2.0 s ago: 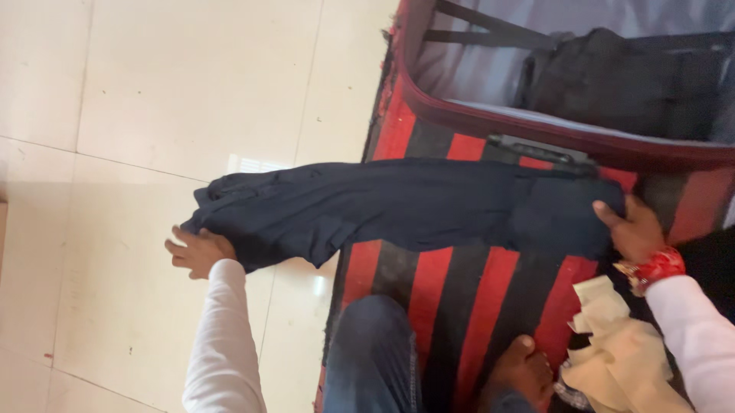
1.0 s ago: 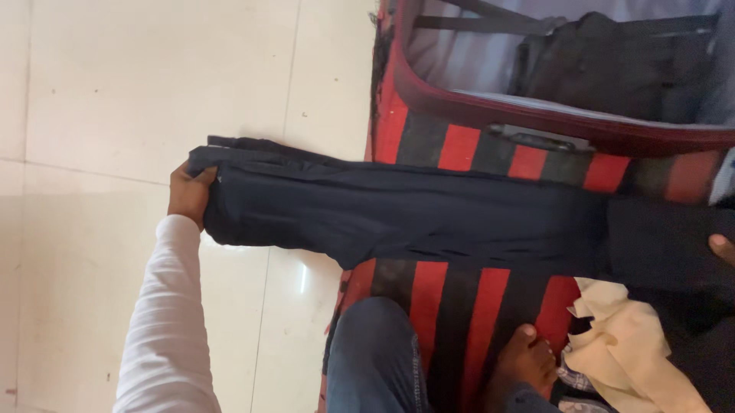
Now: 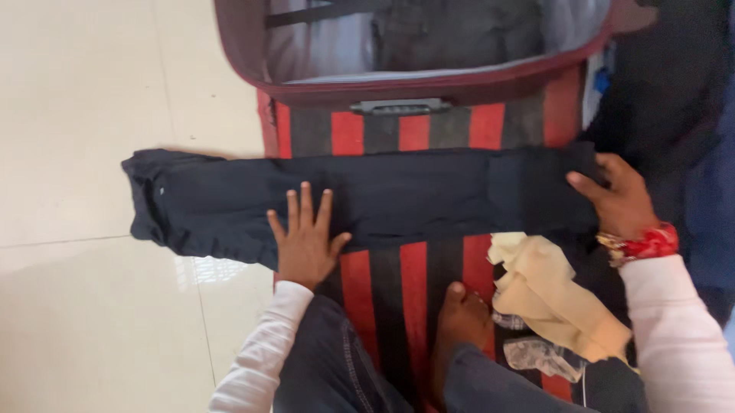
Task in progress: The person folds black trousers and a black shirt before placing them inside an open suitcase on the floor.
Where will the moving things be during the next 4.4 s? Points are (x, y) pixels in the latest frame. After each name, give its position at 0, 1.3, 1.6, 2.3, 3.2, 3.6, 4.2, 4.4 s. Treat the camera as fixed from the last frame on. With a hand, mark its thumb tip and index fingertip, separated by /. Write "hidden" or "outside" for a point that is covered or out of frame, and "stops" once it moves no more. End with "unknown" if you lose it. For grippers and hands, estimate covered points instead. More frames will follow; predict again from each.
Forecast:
black trousers: (367, 200) (316, 208) (318, 209) (319, 205) (354, 200) (305, 210) (306, 209) (299, 211)
left hand: (355, 235)/(330, 194) (390, 166)/(381, 165) (392, 160)/(386, 159) (453, 223)/(448, 206) (512, 233)/(524, 202) (334, 234)/(323, 221) (407, 255)/(391, 220) (437, 241)/(407, 208)
right hand: (569, 180)/(578, 165) (475, 170)/(492, 162) (407, 237)/(402, 213) (477, 182)/(492, 162) (531, 169)/(533, 180) (448, 214)/(437, 209) (417, 205)/(424, 194) (405, 187)/(416, 175)

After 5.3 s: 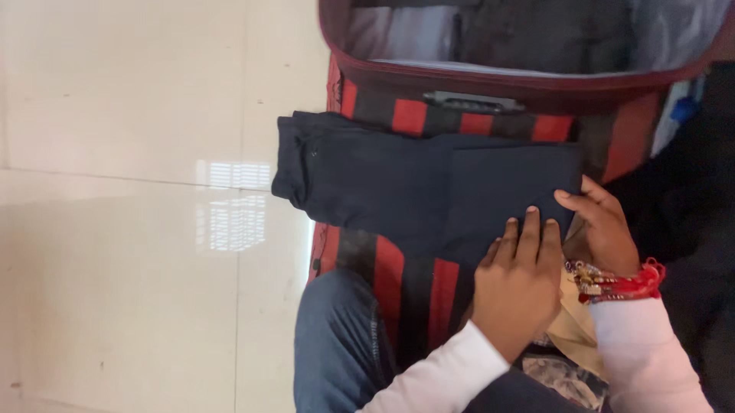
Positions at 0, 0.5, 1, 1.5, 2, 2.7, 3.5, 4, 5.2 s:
black trousers: (427, 189) (446, 189) (394, 180) (394, 179) (355, 170) (341, 165) (327, 145) (479, 203) (510, 203)
left hand: (551, 264)/(546, 224) (533, 264)/(546, 227) (399, 210)/(379, 195) (462, 245)/(464, 216) (326, 204)/(323, 185) (395, 192)/(376, 150) (298, 153)/(304, 119) (436, 200)/(438, 181) (488, 269)/(478, 251)
right hand: (560, 194)/(550, 181) (572, 208)/(565, 194) (506, 230)/(498, 222) (462, 195)/(474, 188) (459, 198)/(445, 180) (444, 236)/(434, 229) (476, 262)/(463, 255) (529, 213)/(511, 202) (576, 195)/(599, 173)

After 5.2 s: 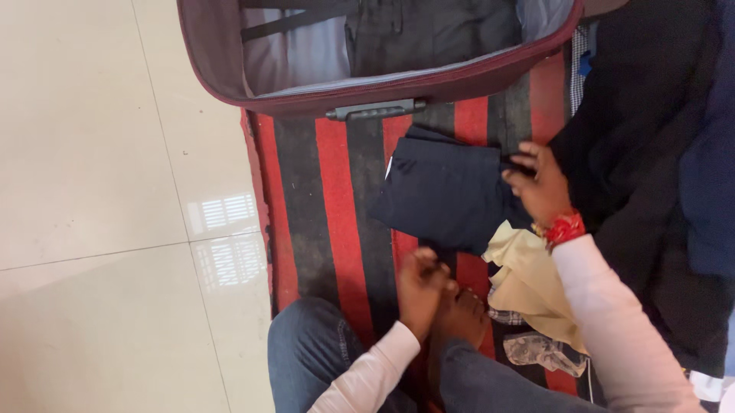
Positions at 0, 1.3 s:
black trousers: (448, 193) (426, 120)
left hand: (441, 264)/(428, 248) (356, 130)/(363, 103)
right hand: (504, 172)/(522, 144) (490, 92)/(476, 84)

